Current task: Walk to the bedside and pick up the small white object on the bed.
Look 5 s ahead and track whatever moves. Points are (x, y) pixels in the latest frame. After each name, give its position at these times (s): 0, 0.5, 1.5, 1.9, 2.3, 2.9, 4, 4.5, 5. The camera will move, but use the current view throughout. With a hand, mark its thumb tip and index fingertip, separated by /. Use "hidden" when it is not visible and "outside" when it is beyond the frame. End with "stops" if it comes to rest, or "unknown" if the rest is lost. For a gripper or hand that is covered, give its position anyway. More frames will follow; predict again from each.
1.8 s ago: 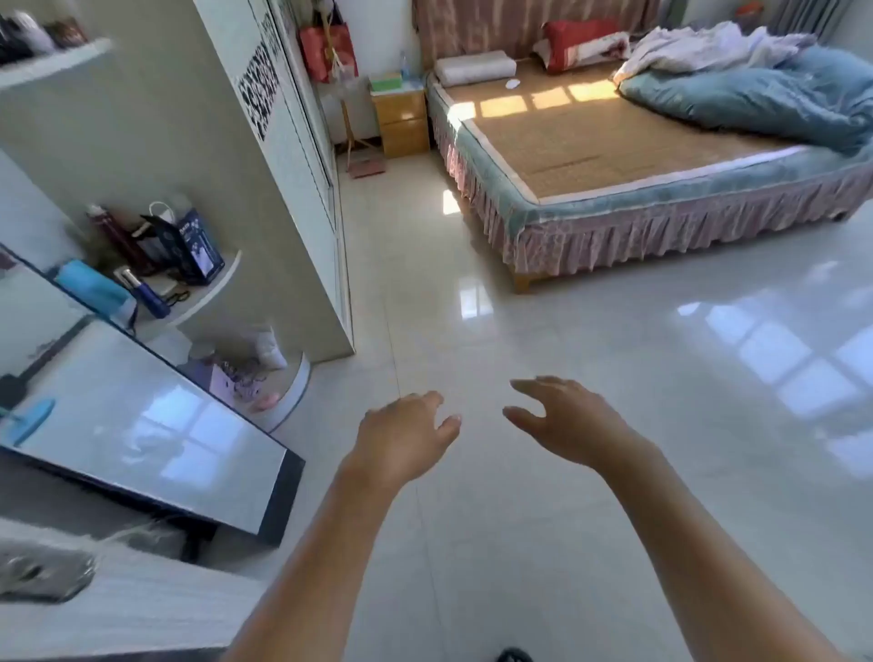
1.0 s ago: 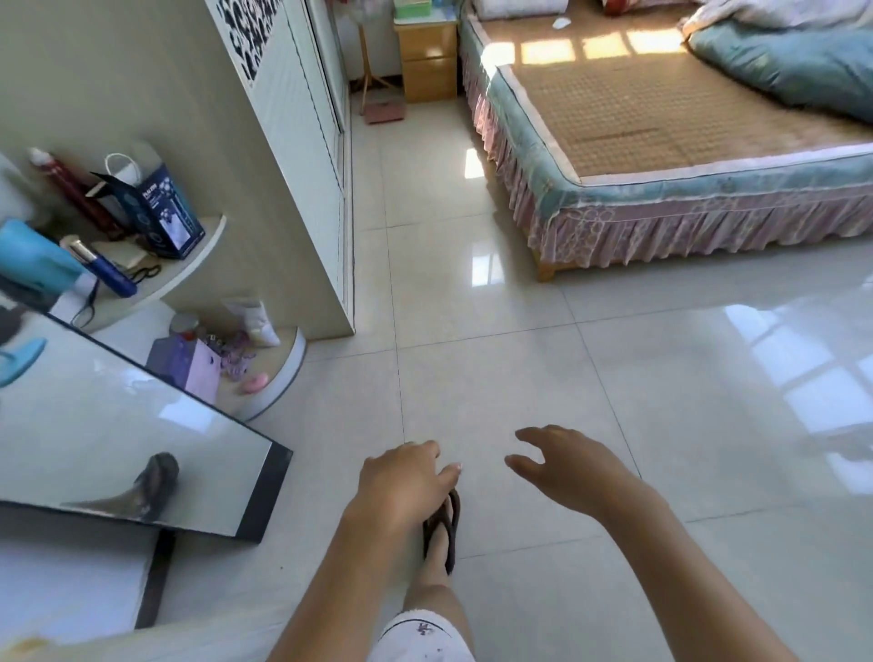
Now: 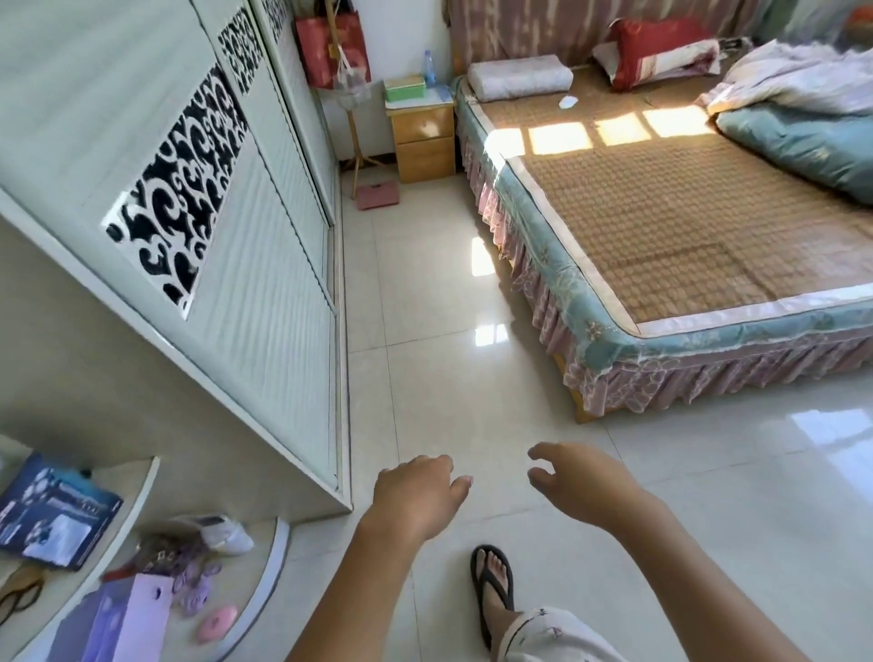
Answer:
left hand: (469, 468)/(450, 469) (425, 280)/(415, 294) (415, 118)/(410, 130) (427, 87)/(422, 99) (420, 69)/(416, 80) (443, 44)/(442, 54) (533, 45)/(528, 53) (547, 111)/(556, 105) (546, 115)/(555, 108)
right hand: (529, 460)/(524, 442) (453, 283)/(459, 282) (437, 118)/(443, 126) (443, 86)/(447, 93) (437, 67)/(441, 75) (458, 44)/(462, 52) (542, 41)/(545, 50) (561, 97)/(566, 102) (566, 109)/(568, 112)

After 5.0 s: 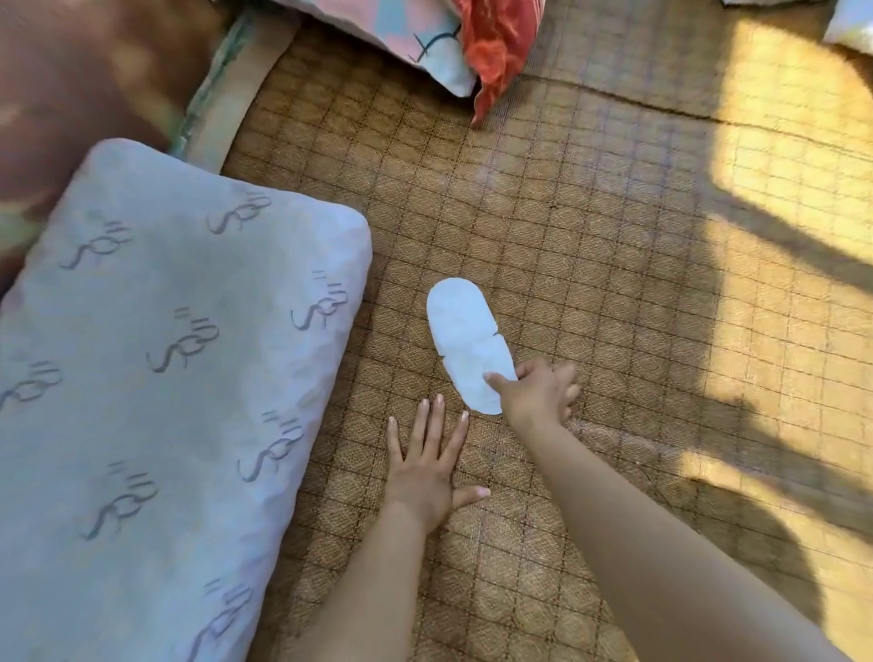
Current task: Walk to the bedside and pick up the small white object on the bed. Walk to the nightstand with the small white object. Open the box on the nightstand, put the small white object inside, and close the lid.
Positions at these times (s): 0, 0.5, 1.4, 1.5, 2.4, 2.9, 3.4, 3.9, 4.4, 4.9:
white eye mask with floral side: (471, 345) (487, 391) hidden hidden hidden hidden hidden outside outside outside
left hand: (487, 484)/(459, 410) (472, 451)/(457, 417) unknown
right hand: (491, 371)/(512, 378) (525, 400)/(530, 389) unknown

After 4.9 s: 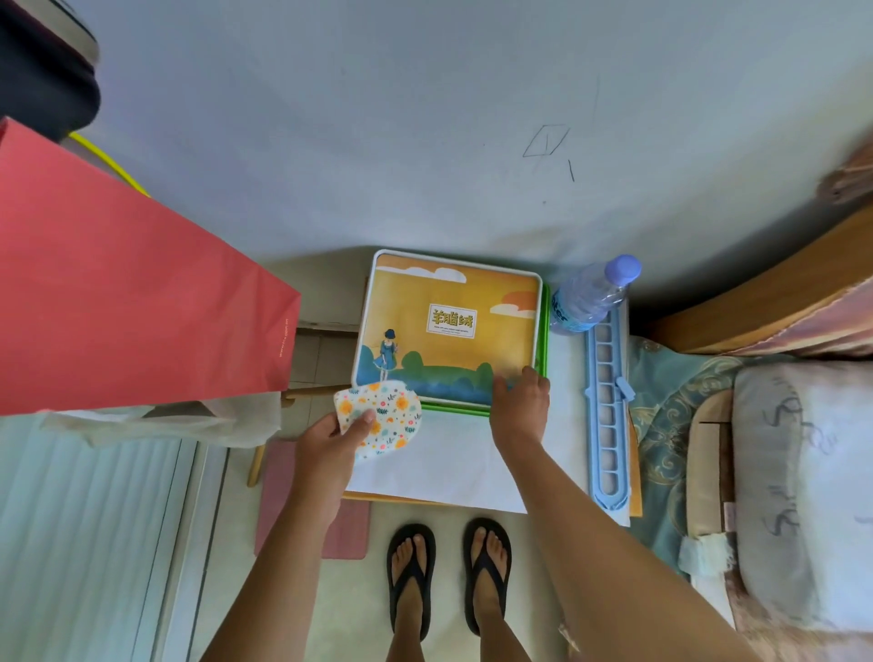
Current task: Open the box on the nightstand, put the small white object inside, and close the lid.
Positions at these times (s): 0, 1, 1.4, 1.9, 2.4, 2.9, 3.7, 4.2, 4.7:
white eye mask with floral side: (381, 418) (361, 374) (397, 413) (423, 358) (462, 329) hidden hidden hidden hidden
yellow illustrated box lid: (449, 329) (437, 334) (484, 364) (585, 480) (541, 444) (456, 360) (462, 346) stops
left hand: (373, 407)/(372, 402) (355, 369)/(350, 369) (387, 405)/(387, 399) (411, 363)/(403, 355) (402, 367)/(390, 363) (355, 388)/(336, 370) (367, 389)/(358, 383) (362, 385)/(359, 375) (367, 388)/(361, 386)
right hand: (502, 375)/(523, 374) (521, 369)/(521, 375) (570, 422)/(578, 410) (699, 526)/(695, 504) (618, 513)/(619, 496) (537, 404)/(544, 393) (542, 395)/(552, 391) (537, 387)/(549, 390) (528, 392)/(536, 398)

